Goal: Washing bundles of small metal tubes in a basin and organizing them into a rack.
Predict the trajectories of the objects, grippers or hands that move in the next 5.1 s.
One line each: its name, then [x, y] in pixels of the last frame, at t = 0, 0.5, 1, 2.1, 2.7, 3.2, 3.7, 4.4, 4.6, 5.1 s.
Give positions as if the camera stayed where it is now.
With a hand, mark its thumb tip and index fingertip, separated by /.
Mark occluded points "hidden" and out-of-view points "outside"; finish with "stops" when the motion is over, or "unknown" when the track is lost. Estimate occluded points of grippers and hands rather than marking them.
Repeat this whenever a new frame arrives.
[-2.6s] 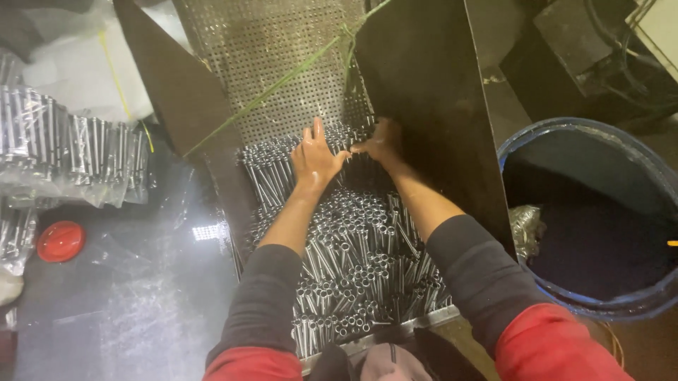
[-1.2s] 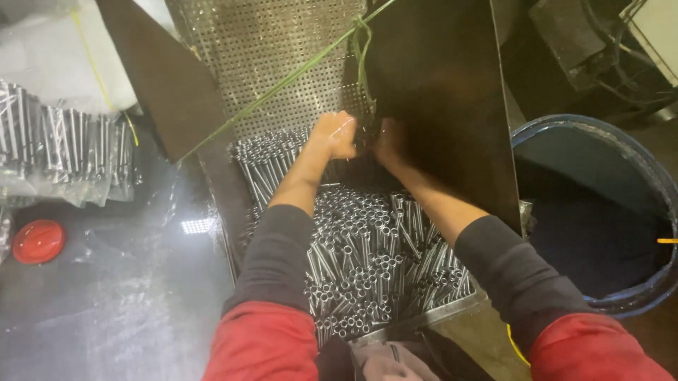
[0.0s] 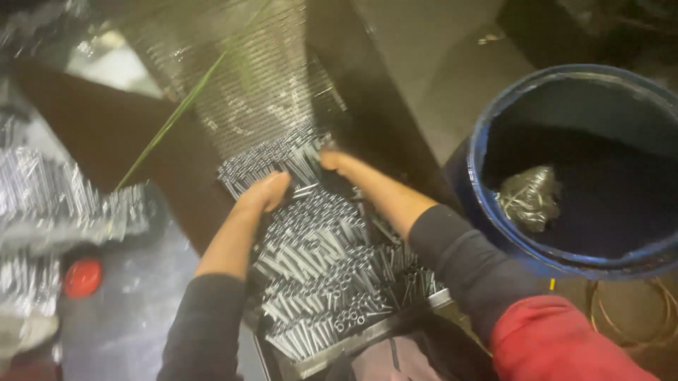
bundle of metal tubes: [305, 164] [324, 143] [342, 132] [366, 119] [358, 122] [360, 116] [357, 115] [366, 123] [371, 123] [362, 139]
left hand: [268, 203]/[277, 191] [330, 87]/[326, 86] [358, 113]/[356, 103] [373, 115]/[369, 115] [367, 130]/[357, 120] [353, 131]/[347, 122] [362, 125]/[351, 117] [360, 115]/[359, 122] [373, 129]/[359, 121] [336, 128]/[338, 118]
right hand: [320, 152]/[325, 157] [312, 174]/[314, 166] [346, 152]/[342, 126] [368, 123]/[376, 117] [368, 122]/[368, 126] [373, 129]/[373, 132] [384, 141]/[387, 145] [382, 130]/[388, 129] [380, 133]/[386, 129] [389, 102]/[391, 93]

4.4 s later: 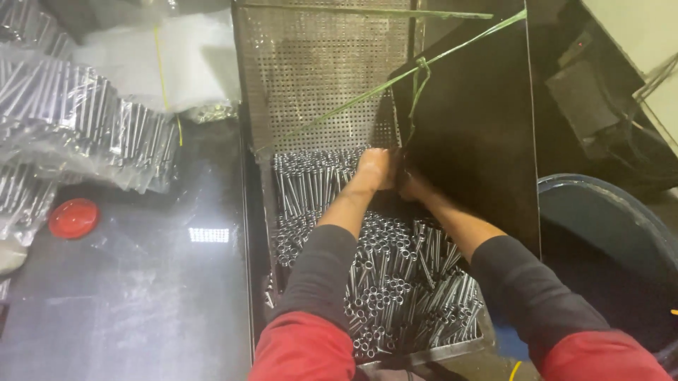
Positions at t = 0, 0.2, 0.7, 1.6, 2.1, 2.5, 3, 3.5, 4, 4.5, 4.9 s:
bundle of metal tubes: [394, 169] [394, 170] [391, 183] hidden hidden hidden hidden hidden hidden hidden hidden
left hand: [393, 161]/[388, 166] [398, 177]/[386, 165] [372, 165]/[375, 156] outside outside outside unknown
right hand: [400, 179]/[405, 180] [393, 181]/[398, 180] [419, 159]/[422, 151] outside outside outside outside outside unknown

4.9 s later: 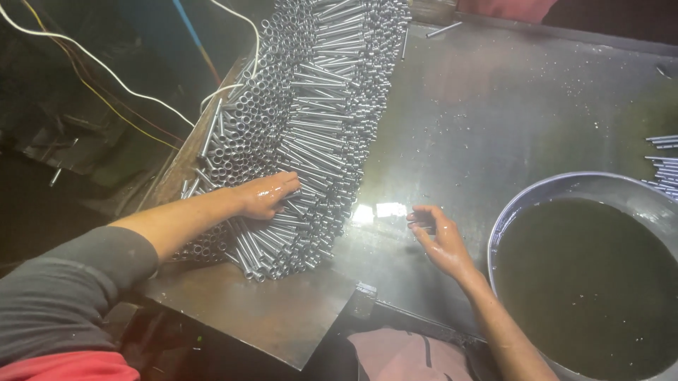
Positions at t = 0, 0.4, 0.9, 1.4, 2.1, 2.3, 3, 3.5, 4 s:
bundle of metal tubes: [297, 198] [297, 198] [293, 214] [286, 213] [285, 214] [285, 209] stops
left hand: [278, 210]/[295, 196] [266, 239]/[304, 191] [270, 242]/[292, 207] [271, 242]/[299, 202] [277, 240]/[311, 197] [275, 236]/[307, 195] [285, 228]/[309, 190] [288, 217]/[303, 195] [292, 220]/[304, 198]
right hand: [414, 230]/[414, 209] [404, 234]/[403, 215] [409, 242]/[407, 224] [406, 235]/[403, 220] [405, 226]/[399, 220] [391, 224]/[387, 215] [309, 239]/[326, 213] [313, 227]/[333, 202] [308, 218]/[327, 200]

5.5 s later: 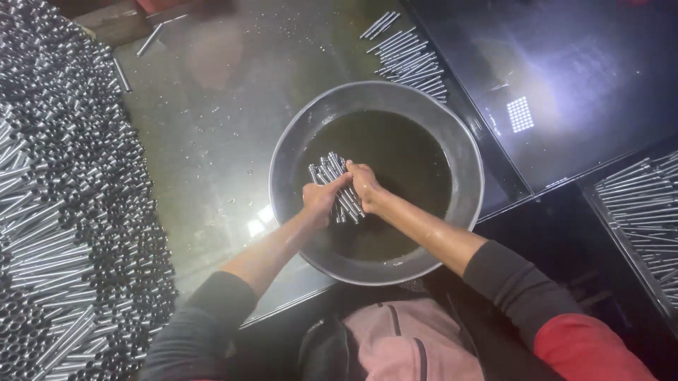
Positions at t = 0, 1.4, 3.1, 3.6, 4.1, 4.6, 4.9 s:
bundle of metal tubes: [337, 187] [368, 166] hidden hidden hidden hidden hidden
bundle of metal tubes: hidden hidden [99, 353] [69, 341] outside [305, 180] [398, 169]
left hand: [353, 176]/[337, 190] [372, 178]/[365, 182] outside/[94, 327] [71, 373]/[65, 324] outside [325, 174]/[307, 152] [406, 148]/[397, 156]
right hand: [350, 159]/[346, 171] [381, 163]/[369, 159] unknown

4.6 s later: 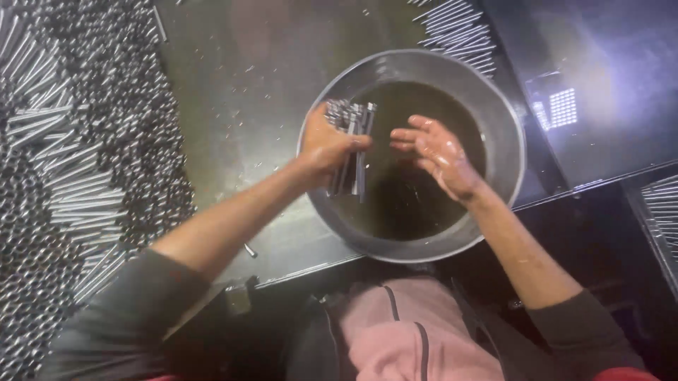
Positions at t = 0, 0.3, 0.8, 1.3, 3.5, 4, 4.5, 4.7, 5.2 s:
bundle of metal tubes: [347, 146] [439, 148] [444, 149] [433, 159] hidden hidden hidden hidden hidden
bundle of metal tubes: hidden hidden hidden hidden [95, 158] [31, 134] [278, 111] [386, 121] [446, 139]
single metal tube: [247, 248] [247, 248] [247, 248] [247, 248] hidden hidden [331, 116] [416, 113] hidden
left hand: [370, 141]/[352, 117] [451, 126]/[440, 133] [425, 143]/[432, 152] [392, 176]/[428, 171] [85, 178]/[86, 133] [51, 155]/[37, 124] [307, 111]/[286, 94] [406, 125]/[386, 111] [460, 126]/[429, 135]
right hand: [419, 139]/[413, 120] [443, 143]/[439, 131] [449, 162]/[453, 125] [441, 153]/[440, 154] unknown

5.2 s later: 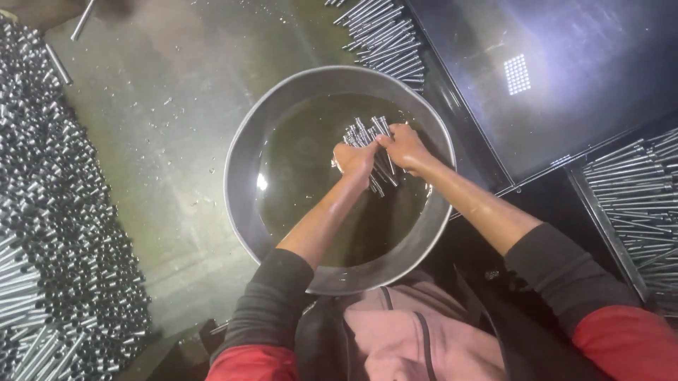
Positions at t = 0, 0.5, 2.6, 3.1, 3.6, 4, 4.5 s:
bundle of metal tubes: hidden hidden [26, 303] [45, 313] outside [224, 214] [291, 207]
left hand: [382, 140]/[356, 150] [362, 166]/[338, 163] [59, 316]/[5, 282] [56, 321]/[34, 298] outside [252, 210]/[244, 206] [297, 207]/[272, 212]

